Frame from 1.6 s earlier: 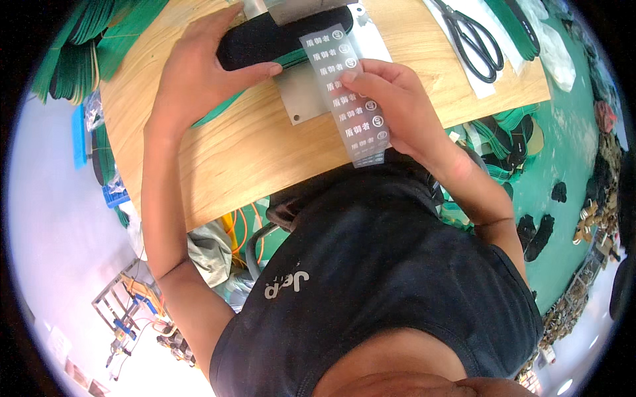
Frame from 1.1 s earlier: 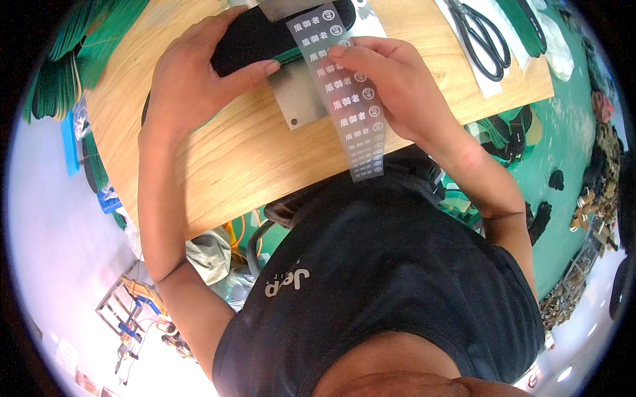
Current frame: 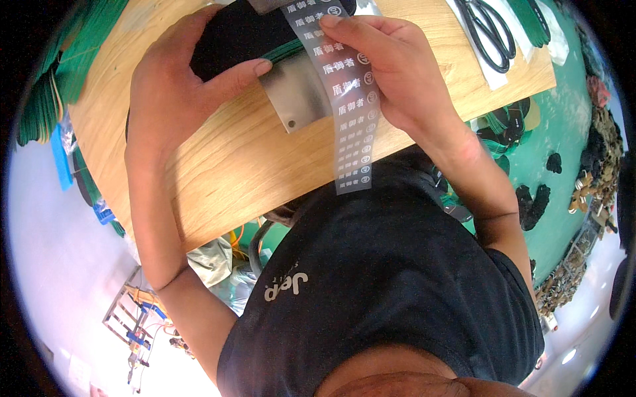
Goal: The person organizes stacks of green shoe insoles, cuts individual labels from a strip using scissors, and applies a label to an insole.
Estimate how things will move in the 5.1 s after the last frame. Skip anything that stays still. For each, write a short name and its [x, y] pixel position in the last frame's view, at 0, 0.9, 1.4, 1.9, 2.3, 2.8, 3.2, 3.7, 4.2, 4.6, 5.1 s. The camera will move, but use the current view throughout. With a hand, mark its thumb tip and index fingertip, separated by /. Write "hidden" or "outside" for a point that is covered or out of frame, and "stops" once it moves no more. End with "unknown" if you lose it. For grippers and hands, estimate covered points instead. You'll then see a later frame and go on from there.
translucent label strip: [348, 89] [344, 95] [347, 91] [351, 88] [348, 97] [397, 78] [363, 78] [348, 87] [346, 96] [344, 93] [363, 78]
stack of black and green insoles: [229, 48] [230, 48] [231, 45] [233, 42] [230, 46] [229, 44] [218, 54] [228, 52] [230, 51] [226, 44] [221, 62]
left hand: [252, 64]/[218, 10] [254, 66]/[223, 7] [256, 62]/[224, 8] [247, 61]/[218, 8] [257, 62]/[223, 8] [253, 55]/[223, 8] [175, 52]/[170, 29] [176, 56]/[184, 38] [200, 48]/[195, 20] [257, 61]/[220, 2] [187, 46]/[186, 11]
right hand: [332, 20]/[321, 41] [336, 22]/[323, 44] [339, 28]/[330, 50] [347, 38]/[334, 56] [338, 30]/[330, 56] [414, 23]/[395, 30] [372, 11]/[358, 30] [342, 26]/[336, 51] [333, 25]/[326, 48] [336, 33]/[332, 54] [377, 16]/[366, 25]

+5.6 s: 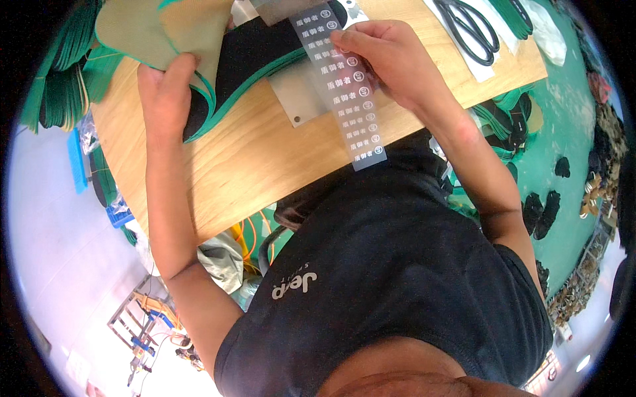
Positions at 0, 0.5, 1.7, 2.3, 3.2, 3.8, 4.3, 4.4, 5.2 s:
translucent label strip: [345, 84] [334, 90] [340, 83] [332, 90] [385, 62] [338, 78] [340, 76] [342, 76] [337, 89]
stack of black and green insoles: [237, 62] [244, 55] [227, 70] [240, 56] [235, 50] [221, 70] [221, 72] [221, 73] [243, 54]
left hand: [186, 56]/[192, 36] [259, 65]/[239, 20] [185, 52]/[187, 35] [252, 62]/[236, 28] [250, 60]/[236, 22] [172, 53]/[171, 41] [169, 46]/[162, 34] [170, 46]/[162, 33] [260, 63]/[245, 33]
right hand: [333, 36]/[334, 54] [333, 38]/[335, 61] [335, 35]/[341, 55] [329, 38]/[338, 62] [393, 17]/[379, 28] [329, 39]/[335, 57] [330, 37]/[341, 59] [330, 38]/[341, 59] [333, 40]/[336, 59]

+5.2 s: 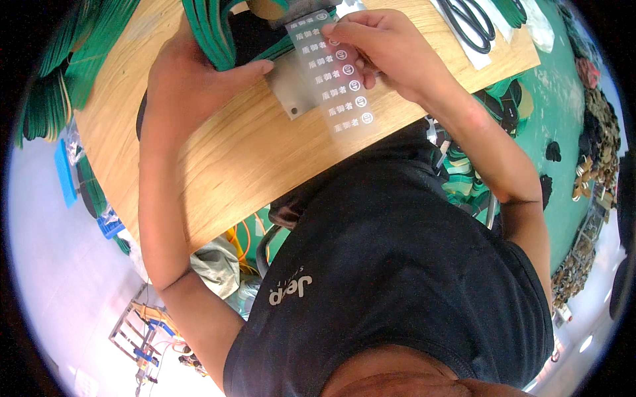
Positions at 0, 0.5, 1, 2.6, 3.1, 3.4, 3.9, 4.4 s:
translucent label strip: [332, 77] [344, 53] [329, 65] [328, 58] [339, 53] [331, 48] [326, 51] [333, 46]
stack of black and green insoles: [231, 45] [212, 63] [201, 71] [209, 69] [218, 48] [207, 67] [204, 72] [217, 46]
left hand: [249, 53]/[232, 23] [189, 47]/[176, 21] [162, 46]/[154, 40] [178, 50]/[165, 42] [238, 62]/[212, 37] [183, 49]/[170, 44] [174, 55]/[157, 48] [234, 62]/[205, 42]
right hand: [326, 27]/[329, 47] [354, 10]/[357, 32] [325, 24]/[340, 46] [326, 23]/[333, 43] [342, 18]/[347, 41] [333, 22]/[342, 43] [324, 21]/[335, 44] [343, 16]/[342, 36]

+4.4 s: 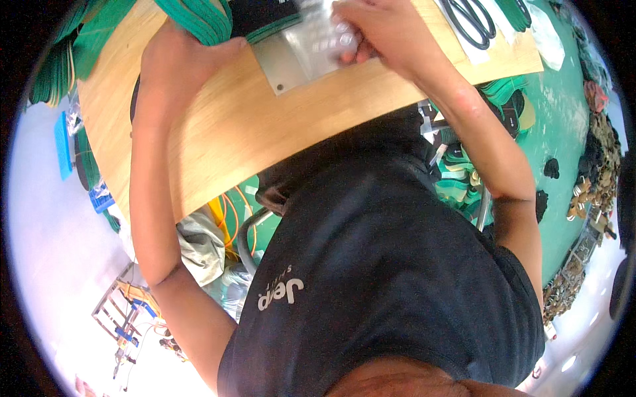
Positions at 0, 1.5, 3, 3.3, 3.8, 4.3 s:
translucent label strip: [331, 30] [379, 6] [312, 33] [310, 29] [309, 28] [313, 33]
stack of black and green insoles: [219, 22] [216, 25] [188, 52] stops
left hand: [233, 38]/[208, 18] [233, 43]/[204, 8] [156, 35]/[142, 30] [160, 34]/[147, 29] [163, 33]/[154, 31] [164, 35]/[155, 31]
right hand: [344, 2]/[341, 21] outside/[386, 9] [328, 9]/[340, 32] stops

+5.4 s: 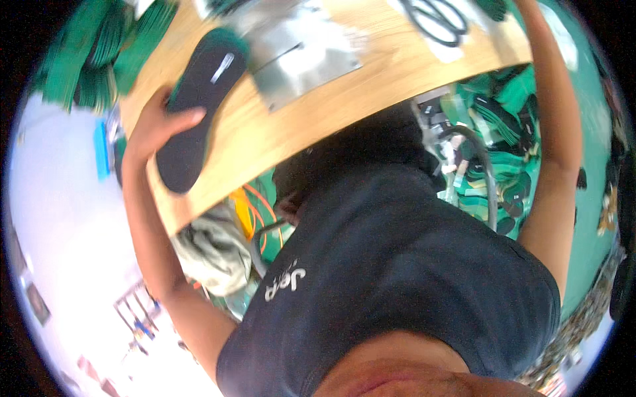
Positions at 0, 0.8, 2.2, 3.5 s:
stack of black and green insoles: [201, 104] [184, 104] [128, 155] hidden
stack of black and green insoles: [494, 9] outside [191, 172] [199, 222]
left hand: [201, 114]/[183, 92] [168, 145]/[143, 123] [124, 191]/[110, 176] [104, 227]/[96, 195]
right hand: outside outside [197, 153]/[147, 119] [184, 241]/[166, 199]

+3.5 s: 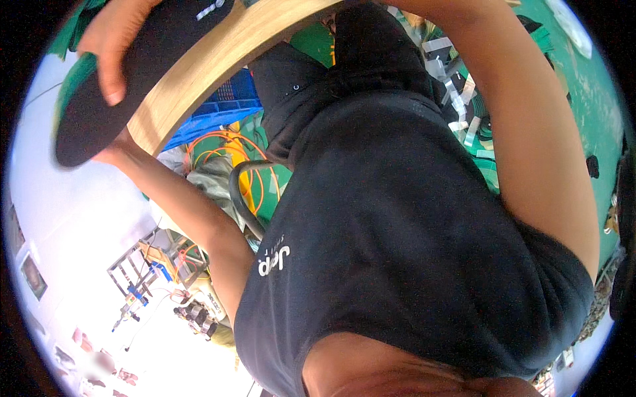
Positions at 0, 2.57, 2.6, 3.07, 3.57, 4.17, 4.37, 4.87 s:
stack of black and green insoles: [147, 62] [576, 87] [579, 94] [557, 123] hidden hidden hidden hidden
left hand: [76, 129]/[77, 101] [429, 58]/[438, 53] [405, 63]/[414, 59] [293, 16]/[286, 4] [294, 13]/[283, 1] outside [260, 3]/[246, 2] [268, 73]/[258, 66]

